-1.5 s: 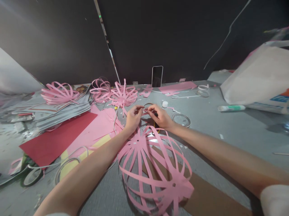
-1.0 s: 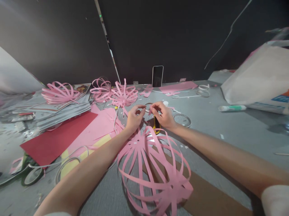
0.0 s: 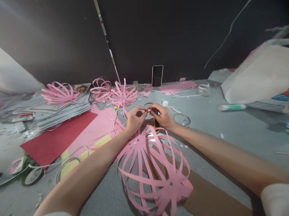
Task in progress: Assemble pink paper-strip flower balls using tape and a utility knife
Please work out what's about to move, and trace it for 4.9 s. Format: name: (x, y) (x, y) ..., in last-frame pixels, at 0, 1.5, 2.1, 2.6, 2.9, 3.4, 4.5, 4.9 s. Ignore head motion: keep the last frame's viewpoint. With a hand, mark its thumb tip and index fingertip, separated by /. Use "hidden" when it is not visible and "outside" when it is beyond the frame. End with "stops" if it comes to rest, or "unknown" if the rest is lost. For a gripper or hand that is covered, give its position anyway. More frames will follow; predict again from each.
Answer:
right hand: (149, 111)/(148, 110) (151, 110)/(149, 113) (148, 113)/(149, 115) stops

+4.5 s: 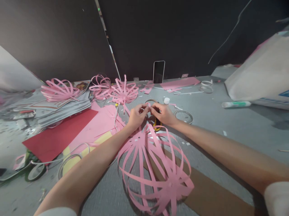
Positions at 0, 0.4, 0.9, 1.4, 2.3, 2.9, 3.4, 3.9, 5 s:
pink paper-strip flower ball: (157, 171) (157, 171) (157, 171) (157, 178) (149, 137) (154, 128) (152, 134) (149, 141) (149, 143)
small rolled pink paper piece: (149, 106) (148, 106) (148, 106) (146, 106) (149, 99) (152, 102) (156, 105) (148, 102) (144, 96)
left hand: (149, 107)/(149, 110) (149, 107)/(148, 110) (149, 106)/(147, 110) (149, 106)/(147, 110) (151, 97)/(148, 104) (157, 102)/(149, 110) (156, 102)/(155, 108) (149, 103)/(149, 108) (147, 96)/(145, 102)
right hand: (150, 109)/(152, 113) (150, 109)/(152, 113) (161, 124)/(160, 124) (186, 205)/(189, 180) (163, 120)/(175, 121) (167, 108)/(179, 114) (159, 117)/(172, 119) (151, 122)/(164, 127) (144, 119)/(156, 120)

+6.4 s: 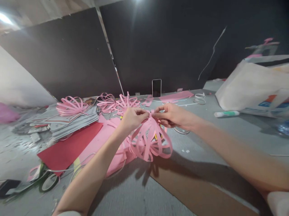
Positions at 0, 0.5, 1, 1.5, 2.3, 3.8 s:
left hand: (149, 115)/(149, 118) (150, 116)/(150, 119) (150, 115)/(150, 120) (151, 115)/(150, 119) (151, 115)/(150, 119) (156, 118)/(155, 121)

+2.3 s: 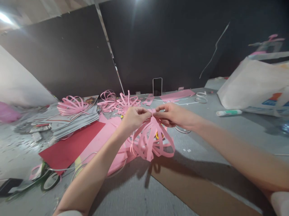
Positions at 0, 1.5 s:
left hand: (152, 114)/(151, 118) (157, 117)/(156, 120)

